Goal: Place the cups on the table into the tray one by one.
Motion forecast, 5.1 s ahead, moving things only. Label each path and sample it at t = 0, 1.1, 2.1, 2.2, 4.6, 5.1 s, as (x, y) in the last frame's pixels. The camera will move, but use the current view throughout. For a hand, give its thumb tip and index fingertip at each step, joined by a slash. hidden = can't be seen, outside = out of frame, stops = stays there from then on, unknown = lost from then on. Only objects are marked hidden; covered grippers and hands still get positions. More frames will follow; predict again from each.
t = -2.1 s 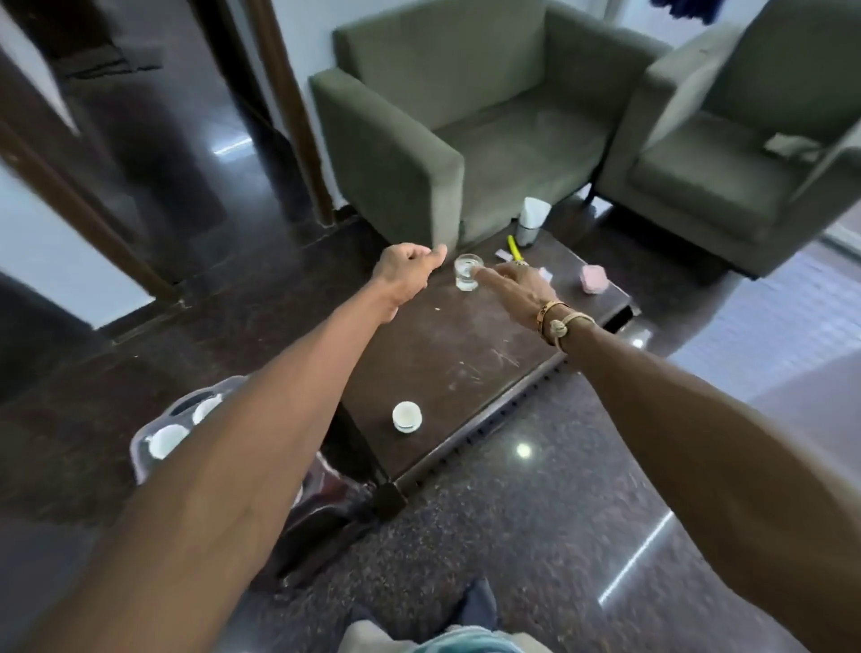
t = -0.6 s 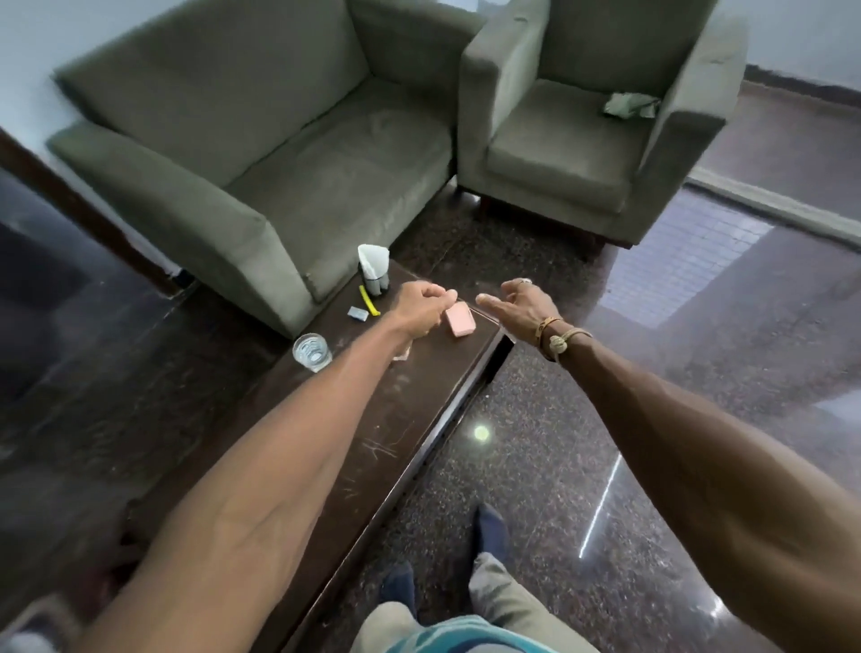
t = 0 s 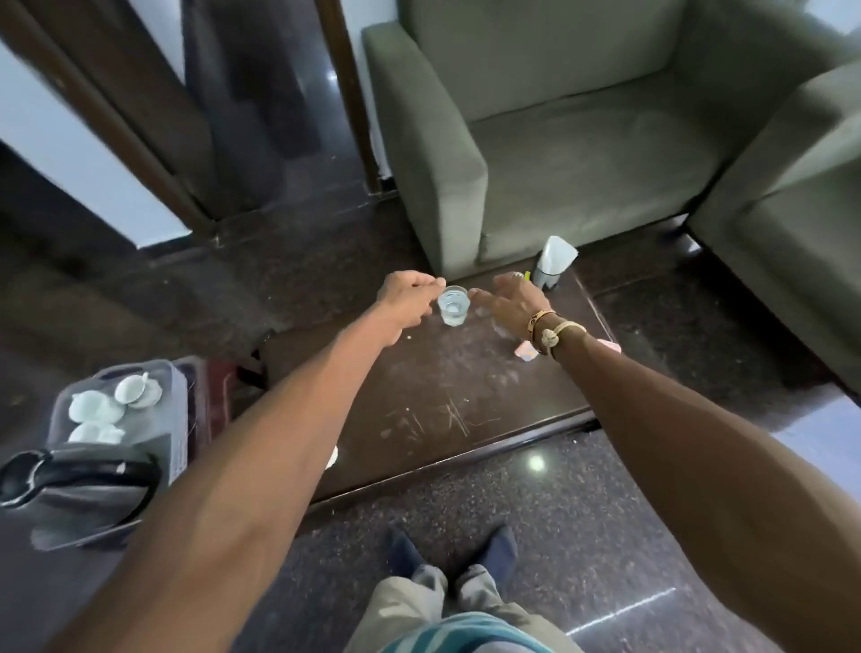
white cup: (332, 458) (332, 458) (326, 456) (326, 455) (84, 386) (126, 410)
left hand: (444, 280)/(439, 287) (224, 377)/(228, 384) (299, 453)/(297, 458) (302, 452)/(304, 454) (69, 391)/(76, 385) (106, 416)/(118, 413)
right hand: (468, 291)/(487, 292) (256, 368)/(282, 349) (305, 437)/(327, 435) (300, 437)/(317, 445) (71, 375)/(76, 382) (118, 406)/(124, 412)

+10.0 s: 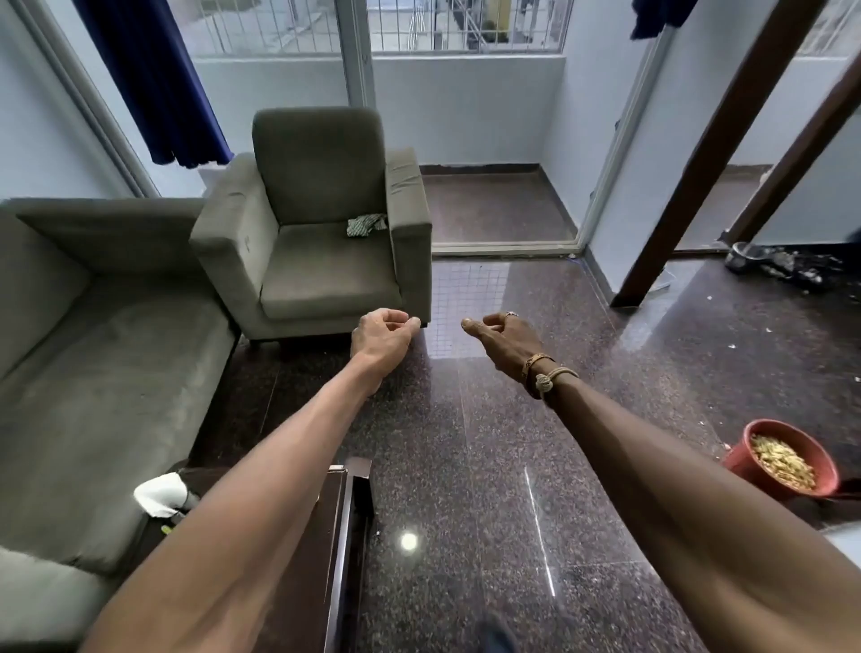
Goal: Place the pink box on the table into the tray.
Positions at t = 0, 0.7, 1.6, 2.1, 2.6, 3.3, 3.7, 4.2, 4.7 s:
pink lidded box: (297, 493) (297, 493) (297, 493) (298, 489) (303, 498) (106, 517) outside hidden hidden
left hand: (417, 318)/(409, 320) (331, 315)/(325, 320) (221, 418)/(221, 421) (271, 487)/(269, 493) (287, 505)/(284, 506) (98, 533)/(87, 536) outside unknown
right hand: (461, 317)/(482, 322) (366, 302)/(383, 312) (243, 393)/(265, 397) (293, 464)/(300, 463) (299, 493)/(301, 491) (109, 492)/(108, 504) outside unknown

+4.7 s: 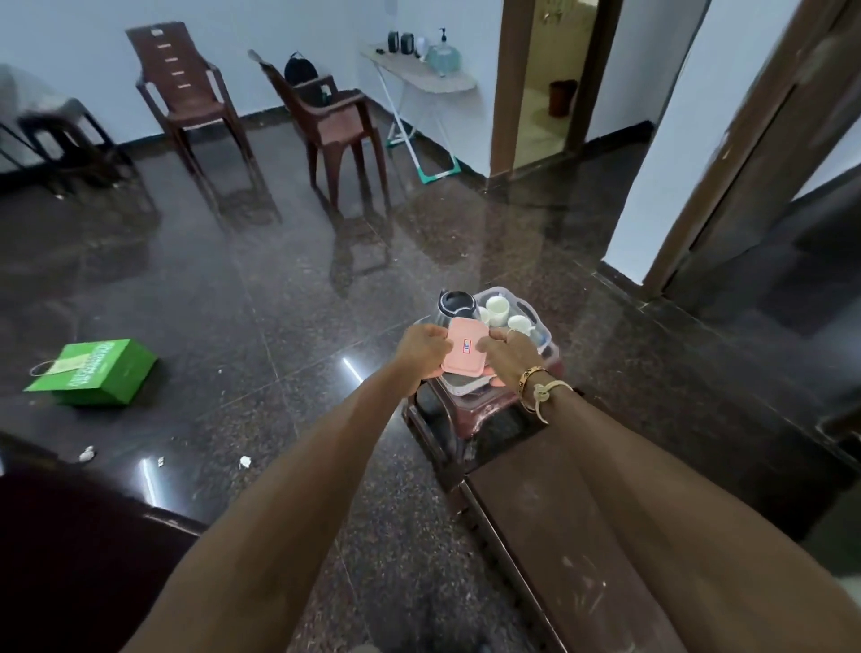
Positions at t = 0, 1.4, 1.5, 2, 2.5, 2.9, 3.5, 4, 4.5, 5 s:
pink lidded box: (465, 346) (499, 276) (508, 284) (531, 324) (532, 332) (534, 336) (529, 339) (529, 339) (529, 339) hidden
left hand: (449, 348)/(449, 338) (487, 273)/(492, 275) (496, 278)/(502, 281) (522, 321)/(531, 324) (524, 327)/(528, 329) (524, 329)/(528, 333) (531, 307)/(536, 312) (613, 321)/(613, 315) (626, 531)/(640, 534) outside
right hand: (479, 346)/(475, 344) (504, 278)/(501, 279) (512, 286)/(510, 288) (528, 318)/(528, 328) (527, 333)/(528, 341) (527, 338)/(536, 344) (544, 327)/(563, 339) (619, 349)/(649, 370) (599, 583)/(629, 631) outside

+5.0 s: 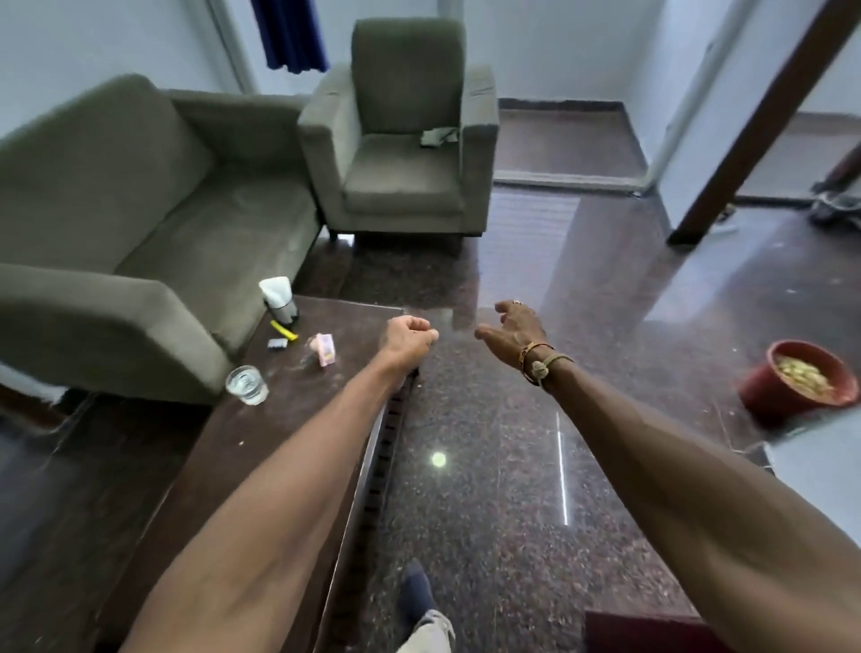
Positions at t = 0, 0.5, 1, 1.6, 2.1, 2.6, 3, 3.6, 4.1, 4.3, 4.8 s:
clear box with pink lid: (324, 349) (324, 349) (324, 349) (324, 349) (324, 349) (324, 349) (324, 349) (318, 349) (191, 291) (133, 274) (177, 405)
left hand: (434, 336)/(428, 332) (488, 228)/(484, 226) (467, 199)/(463, 199) (360, 218)/(356, 218) (261, 228)/(259, 229) (284, 316)/(281, 319) (303, 349)/(302, 356) (313, 359)/(315, 355) (183, 311)/(183, 309) (113, 300)/(113, 302) (167, 462)/(164, 439)
right hand: (475, 329)/(495, 309) (522, 231)/(550, 221) (497, 198)/(517, 190) (389, 210)/(401, 204) (283, 209)/(292, 201) (297, 294)/(303, 291) (306, 321)/(311, 321) (313, 339)/(311, 341) (182, 278)/(184, 272) (117, 255)/(119, 254) (145, 394)/(129, 391)

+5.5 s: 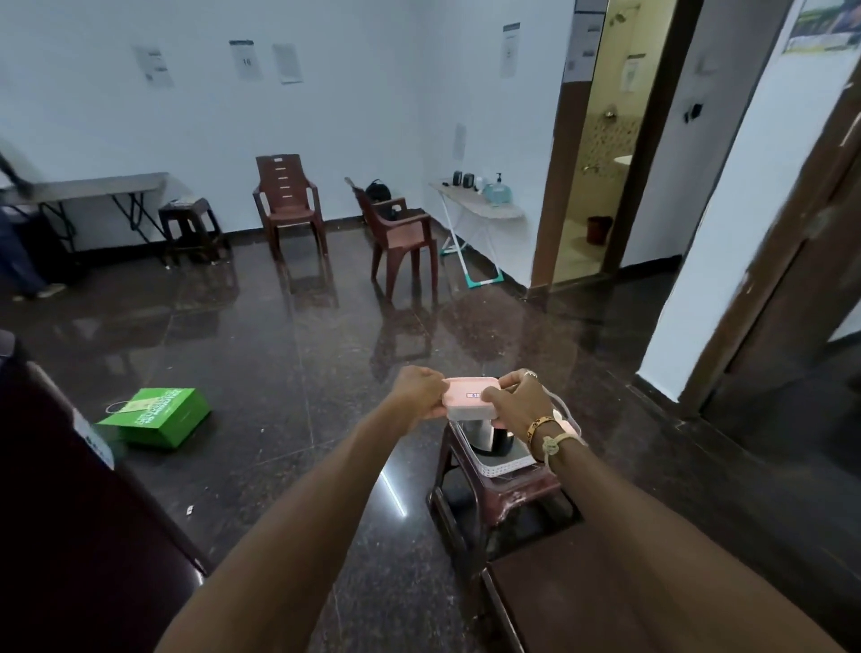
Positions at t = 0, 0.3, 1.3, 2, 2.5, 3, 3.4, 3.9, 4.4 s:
clear box with pink lid: (471, 397) (482, 355) (504, 299) (531, 310) (580, 337) (567, 381) (562, 403) (563, 420) (564, 425)
left hand: (446, 387)/(450, 383) (457, 353)/(462, 346) (488, 296)/(492, 289) (519, 306)/(519, 304) (571, 339)/(572, 340) (557, 382)/(561, 385) (552, 399)/(557, 398) (555, 416)/(559, 417) (555, 422)/(556, 421)
right hand: (482, 394)/(498, 387) (493, 354)/(504, 347) (518, 302)/(528, 300) (547, 312)/(552, 309) (595, 339)/(605, 339) (574, 385)/(574, 380) (566, 412)/(573, 412) (564, 430)/(565, 428) (563, 434)/(563, 432)

